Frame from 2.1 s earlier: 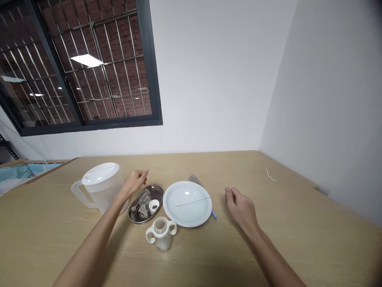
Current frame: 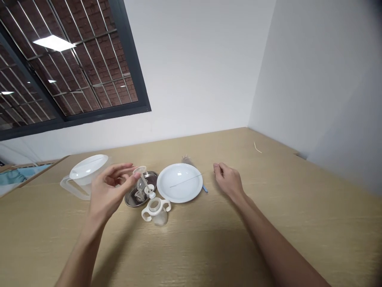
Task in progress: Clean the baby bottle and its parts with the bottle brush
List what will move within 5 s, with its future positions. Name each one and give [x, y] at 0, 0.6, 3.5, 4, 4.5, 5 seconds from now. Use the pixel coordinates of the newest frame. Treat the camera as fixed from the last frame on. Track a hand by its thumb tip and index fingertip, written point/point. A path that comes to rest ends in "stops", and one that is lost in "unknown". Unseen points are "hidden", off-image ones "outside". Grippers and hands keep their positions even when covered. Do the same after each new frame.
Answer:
weighted straw with clear disc: [145, 181] [151, 190] [155, 206] stops
left hand: [140, 173]/[131, 165] [146, 185]/[138, 176] unknown
right hand: [215, 166]/[217, 175] [215, 165]/[217, 175] [210, 169]/[212, 178] stops

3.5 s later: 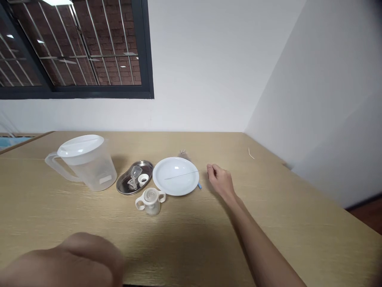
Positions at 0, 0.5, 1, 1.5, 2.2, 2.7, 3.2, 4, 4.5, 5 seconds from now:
right hand: [209, 166]/[209, 175] [209, 166]/[209, 175] [208, 166]/[208, 176] [207, 166]/[210, 177] [206, 167]/[209, 178] [206, 167]/[210, 178] [207, 167]/[211, 178] [147, 164]/[150, 167] [134, 181]/[139, 174] [133, 182]/[132, 184]

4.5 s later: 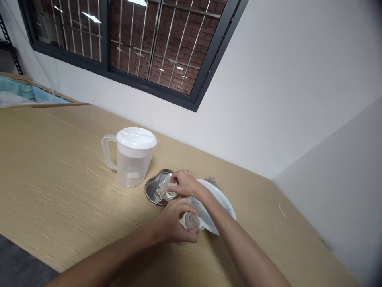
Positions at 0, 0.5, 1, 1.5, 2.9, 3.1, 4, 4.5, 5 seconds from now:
baby bottle with white handles: [189, 222] [189, 223] [188, 222] [189, 222] [188, 222] [188, 222] [188, 225] [193, 230] [193, 230]
clear silicone nipple: [159, 194] [159, 193] [172, 187] [171, 189] [170, 191] [173, 187] [202, 201] [207, 206] [188, 195]
white screw collar ring: [171, 193] [171, 193] [171, 193] [170, 192] [173, 189] [175, 186] [202, 201] [207, 206] [187, 195]
left hand: [195, 231]/[199, 216] [196, 233]/[200, 219] [197, 235]/[200, 220] [197, 234]/[200, 218] [198, 234]/[201, 220] [198, 234]/[201, 220] [200, 233]/[200, 223] [202, 227]/[199, 194] [190, 199]/[185, 184]
right hand: [165, 190]/[170, 184] [163, 190]/[162, 192] [179, 182]/[179, 182] [174, 188]/[173, 182] [171, 194]/[171, 187] [173, 188]/[173, 180] [203, 209]/[199, 190] [207, 217]/[207, 194] [195, 204]/[195, 187]

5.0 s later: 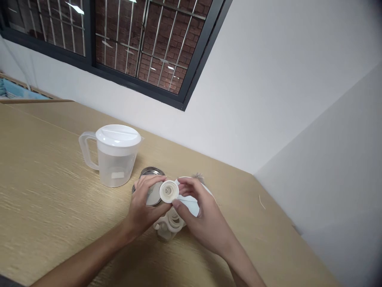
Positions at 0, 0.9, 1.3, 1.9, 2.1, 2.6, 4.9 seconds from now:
clear silicone nipple: [169, 191] [166, 192] [167, 195] [171, 196] [185, 186] [180, 205] [177, 214]
white screw collar ring: [169, 191] [166, 192] [168, 195] [171, 197] [184, 186] [177, 210] [173, 219]
left hand: [171, 196]/[165, 181] [171, 193]/[161, 181] [170, 195]/[162, 185] [176, 212]/[163, 182] [177, 219]/[160, 172] [158, 183]/[164, 176] [172, 240]/[171, 220]
right hand: [174, 200]/[176, 183] [170, 193]/[171, 188] [169, 198]/[173, 184] [182, 192]/[165, 184] [189, 187]/[180, 177] [174, 218]/[170, 202] [166, 225]/[176, 213]

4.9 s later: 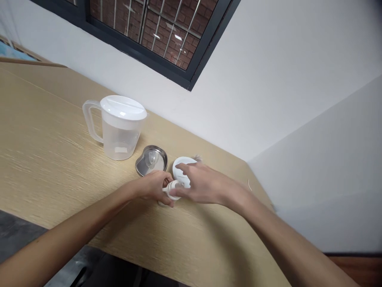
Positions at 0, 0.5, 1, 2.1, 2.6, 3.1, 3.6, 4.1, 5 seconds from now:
clear silicone nipple: [178, 186] [178, 186] [179, 186] [170, 170] [170, 183] [171, 182] [176, 183] stops
white screw collar ring: [175, 189] [170, 190] [174, 190] [169, 178] [170, 186] [171, 186] stops
clear plastic bottle cap: [153, 158] [153, 158] [153, 158] [153, 158] [153, 158] [153, 158] [153, 158] [154, 160] [167, 152]
left hand: [171, 206]/[171, 191] [172, 205]/[167, 191] [171, 206]/[170, 190] [173, 196]/[171, 179] [169, 205]/[172, 176] [170, 208]/[173, 178] [171, 146]/[163, 152] [163, 154]/[149, 151] [177, 154]/[166, 142]
right hand: [169, 193]/[177, 185] [175, 194]/[172, 191] [173, 197]/[172, 184] [235, 175]/[226, 182] [236, 184]/[235, 197] [235, 183]/[227, 191] [237, 183]/[229, 184] [234, 183]/[226, 186] [223, 184]/[221, 189]

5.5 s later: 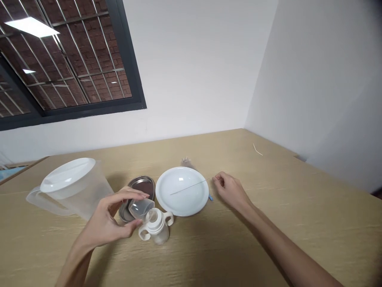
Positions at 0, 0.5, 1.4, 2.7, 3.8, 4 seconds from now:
clear plastic bottle cap: [141, 208] [150, 215] [152, 218] [153, 216] stops
left hand: [140, 219]/[145, 200] [150, 225]/[155, 203] [151, 234]/[156, 209] [140, 196]/[137, 212] [157, 256]/[163, 210] [158, 254]/[165, 216]
right hand: [214, 178]/[217, 184] [213, 179]/[216, 185] [213, 181]/[215, 186] [214, 178]/[215, 183] [223, 173]/[223, 172] [217, 178]/[220, 174]

